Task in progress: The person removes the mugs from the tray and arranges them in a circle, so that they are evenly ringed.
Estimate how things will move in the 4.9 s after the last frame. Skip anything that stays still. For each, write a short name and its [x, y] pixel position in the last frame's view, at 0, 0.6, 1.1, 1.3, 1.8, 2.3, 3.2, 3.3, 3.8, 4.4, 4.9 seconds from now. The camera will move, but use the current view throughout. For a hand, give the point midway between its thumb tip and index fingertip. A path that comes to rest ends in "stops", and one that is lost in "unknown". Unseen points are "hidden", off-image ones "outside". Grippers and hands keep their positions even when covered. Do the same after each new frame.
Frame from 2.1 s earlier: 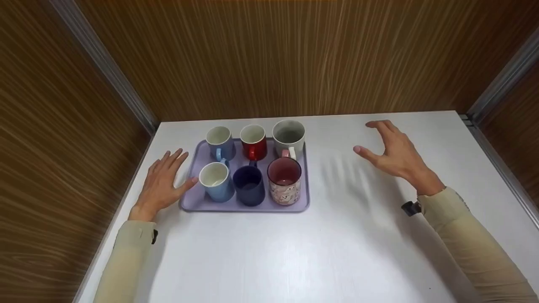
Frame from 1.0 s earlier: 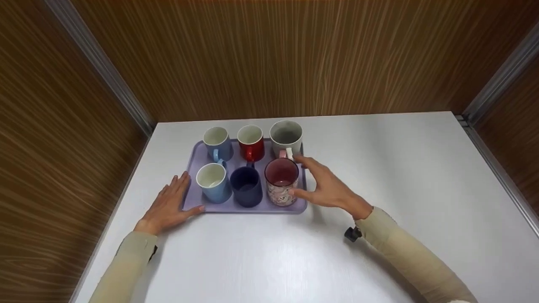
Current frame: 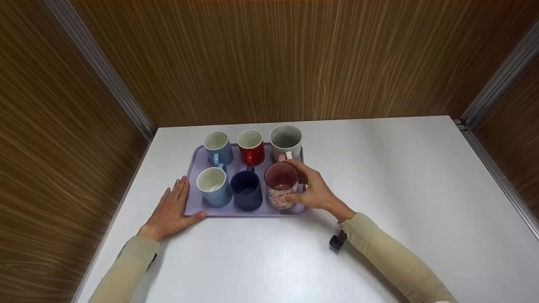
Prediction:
pink patterned mug: [281, 186] [285, 186] [296, 186] [306, 181] [335, 165] [355, 158] [370, 157] [372, 157] [378, 156] stops
right hand: [286, 178] [289, 179] [300, 178] [311, 174] [342, 158] [361, 149] [376, 146] [377, 146] [385, 145] [387, 137] [347, 144]

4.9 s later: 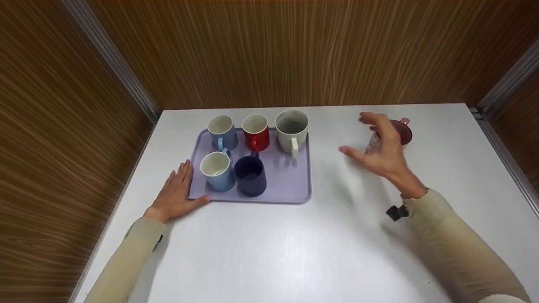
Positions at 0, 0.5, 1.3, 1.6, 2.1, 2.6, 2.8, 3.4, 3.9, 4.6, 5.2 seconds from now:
navy blue mug: [250, 176] [250, 176] [250, 176] [250, 176] [250, 175] [253, 173] [257, 175] [276, 180] [308, 182] [360, 183] [403, 179]
right hand: [355, 131] [305, 147] [262, 167] [255, 168] [251, 171] [254, 170] [258, 170] [278, 176] [309, 177] [362, 177] [405, 172]

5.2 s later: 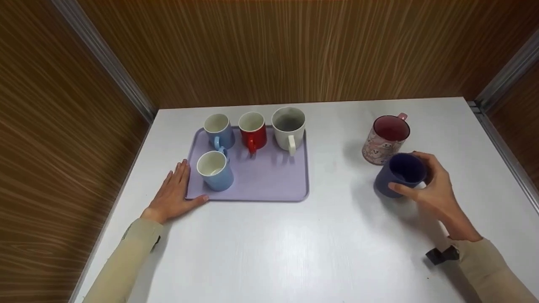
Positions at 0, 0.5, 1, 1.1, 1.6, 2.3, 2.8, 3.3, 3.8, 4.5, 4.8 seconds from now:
navy blue mug: [401, 175] [413, 166] [417, 162] [417, 161] [416, 157] stops
right hand: [404, 168] [416, 159] [420, 154] [420, 153] [419, 149] [421, 148] [423, 149] [378, 152] [329, 152] [269, 161] [248, 162]

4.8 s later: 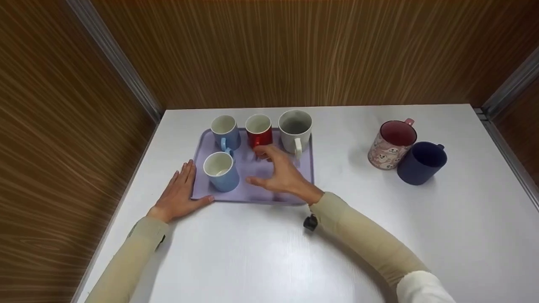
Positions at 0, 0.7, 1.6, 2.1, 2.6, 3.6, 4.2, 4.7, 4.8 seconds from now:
light blue mug with white interior: [221, 172] [221, 172] [220, 170] [225, 172] [235, 175] [280, 182] [340, 190] [374, 191] [382, 190]
right hand: [255, 163] [227, 167] [225, 166] [229, 166] [238, 170] [284, 177] [343, 186] [378, 186] [385, 186]

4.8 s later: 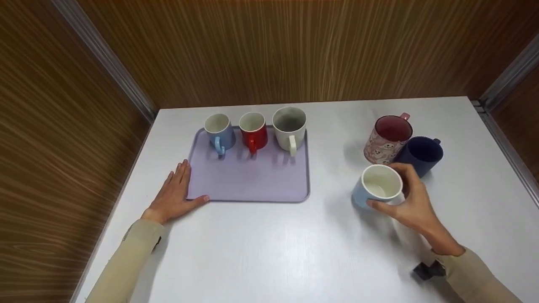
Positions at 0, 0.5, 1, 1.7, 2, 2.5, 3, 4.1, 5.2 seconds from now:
light blue mug with white interior: [378, 187] [404, 189] [418, 190] [425, 187] stops
right hand: [380, 183] [407, 185] [422, 187] [429, 183] [431, 182] [431, 182] [435, 181] [372, 154] [301, 146]

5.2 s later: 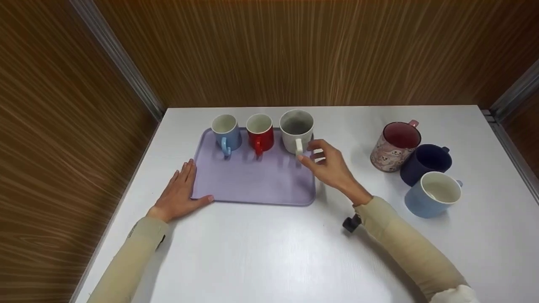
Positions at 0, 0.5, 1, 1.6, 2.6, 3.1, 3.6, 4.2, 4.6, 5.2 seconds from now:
large white mug: [296, 131] [296, 131] [296, 131] [295, 132] [318, 133] [339, 141] [355, 149] [361, 153] stops
right hand: [308, 150] [299, 147] [300, 148] [303, 148] [334, 153] [356, 161] [372, 169] [379, 176] [383, 177] [379, 172]

